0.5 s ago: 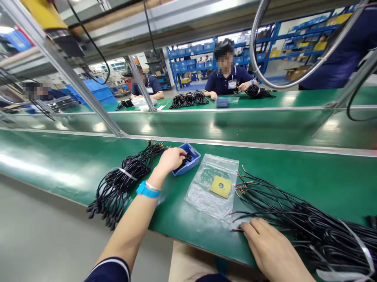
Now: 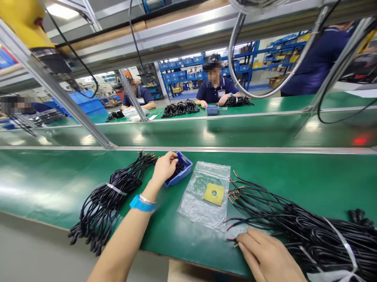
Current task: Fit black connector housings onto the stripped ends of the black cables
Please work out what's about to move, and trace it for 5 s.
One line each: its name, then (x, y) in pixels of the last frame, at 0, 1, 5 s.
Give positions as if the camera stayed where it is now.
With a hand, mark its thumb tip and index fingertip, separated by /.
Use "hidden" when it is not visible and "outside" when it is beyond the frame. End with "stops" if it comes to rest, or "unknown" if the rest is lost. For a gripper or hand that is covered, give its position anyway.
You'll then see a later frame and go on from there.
left hand: (179, 159)/(179, 156) (219, 200)/(230, 192) unknown

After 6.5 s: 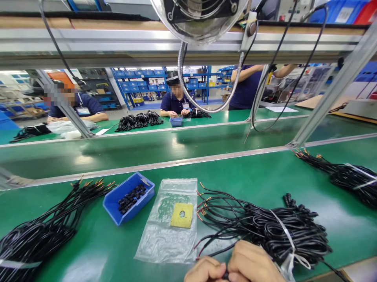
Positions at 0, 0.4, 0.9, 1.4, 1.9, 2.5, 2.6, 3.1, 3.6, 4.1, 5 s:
black connector housing: hidden hidden hidden (230, 271) (229, 269) outside outside hidden hidden hidden hidden
black cable with stripped ends: (230, 275) (228, 270) (230, 269) (233, 270) (234, 267) outside outside hidden hidden hidden hidden
black cable with stripped ends: hidden hidden hidden (218, 251) (218, 251) (218, 251) (205, 256) (199, 272) (200, 278) (207, 270) (222, 259)
right hand: (232, 277)/(236, 279) (230, 263)/(233, 272) (232, 262)/(236, 278) (236, 262)/(240, 279) (238, 262)/(236, 275) (231, 262)/(220, 266) (218, 263)/(214, 264) (215, 266)/(208, 267) (214, 267)/(206, 268) (214, 267)/(208, 268) (218, 264)/(214, 258)

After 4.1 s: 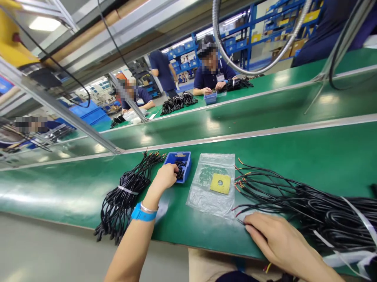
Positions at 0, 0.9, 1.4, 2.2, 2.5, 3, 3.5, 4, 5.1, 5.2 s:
black connector housing: hidden hidden (241, 214) (244, 216) (245, 216) (245, 217) (242, 214) (250, 222) (257, 226) (257, 226)
black cable with stripped ends: (244, 224) (262, 219) (260, 211) (258, 207) (259, 208) (261, 208) (259, 211) (264, 215) stops
left hand: (173, 174)/(178, 174) (224, 184)/(236, 176) (245, 218)/(241, 210) (246, 221)/(245, 213) (246, 220)/(244, 213) (247, 221)/(244, 214) (243, 219)/(241, 212) (254, 225)/(252, 218) (261, 230)/(257, 224) (261, 231)/(259, 226)
right hand: (250, 227)/(244, 226) (255, 225)/(250, 220) (264, 221)/(260, 223) (262, 216)/(260, 219) (263, 217)/(261, 219) (264, 219)/(261, 220) (262, 222)/(260, 225) (267, 228)/(264, 227) (268, 223)/(265, 229) (268, 224)/(266, 231)

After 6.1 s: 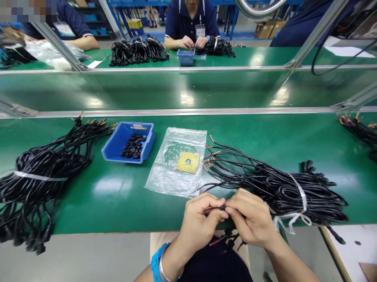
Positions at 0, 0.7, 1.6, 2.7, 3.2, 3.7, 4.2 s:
black connector housing: (222, 208) (225, 226) hidden hidden hidden hidden hidden
black connector housing: hidden hidden hidden hidden hidden (184, 163) (196, 165)
black cable with stripped ends: (227, 207) (230, 221) hidden hidden hidden hidden hidden
black cable with stripped ends: hidden hidden (222, 192) (211, 199) (212, 201) (216, 200) (224, 199)
black cable with stripped ends: hidden hidden (224, 198) (214, 206) (214, 206) (218, 205) (226, 203)
small blue parts bin: (130, 143) (130, 143) (130, 143) (130, 143) (138, 144) (130, 145) (130, 145)
left hand: (227, 210)/(227, 212) (225, 231)/(230, 223) (219, 212)/(213, 189) (151, 173)/(159, 170) (136, 159)/(136, 156) (181, 167)/(190, 159) (191, 171)/(202, 158)
right hand: (231, 206)/(227, 214) (234, 220)/(231, 230) (232, 200)/(221, 190) (217, 207)/(216, 209) (219, 205)/(216, 207) (223, 204)/(217, 202) (230, 202)/(226, 202)

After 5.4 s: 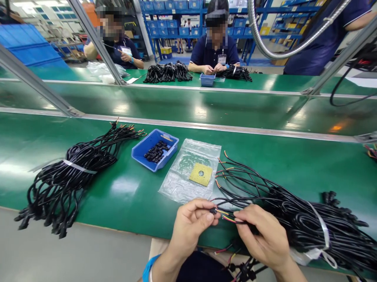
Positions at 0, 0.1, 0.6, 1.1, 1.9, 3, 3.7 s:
black cable with stripped ends: (233, 215) (233, 215) (233, 221) (233, 223) (235, 218) (236, 224) (233, 217)
black cable with stripped ends: (239, 222) (239, 224) (238, 228) (239, 231) (243, 227) (244, 233) (241, 224)
right hand: (241, 221)/(236, 219) (241, 220)/(234, 218) (241, 223)/(234, 223) (242, 226)/(236, 227) (243, 222)/(238, 221) (246, 228)/(239, 226) (243, 222)/(236, 219)

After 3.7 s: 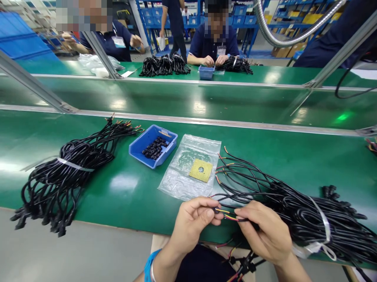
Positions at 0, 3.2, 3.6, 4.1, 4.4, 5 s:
black connector housing: (214, 211) hidden (225, 219) (229, 222) stops
black cable with stripped ends: (234, 213) (230, 221) (232, 221) stops
black cable with stripped ends: (242, 220) (236, 229) (242, 231) (243, 229) (240, 230) (236, 228)
right hand: (244, 218)/(237, 215) (241, 220)/(237, 228) (242, 221)/(238, 229) (242, 220)/(240, 229) (240, 222)/(239, 231) (241, 220)/(236, 227)

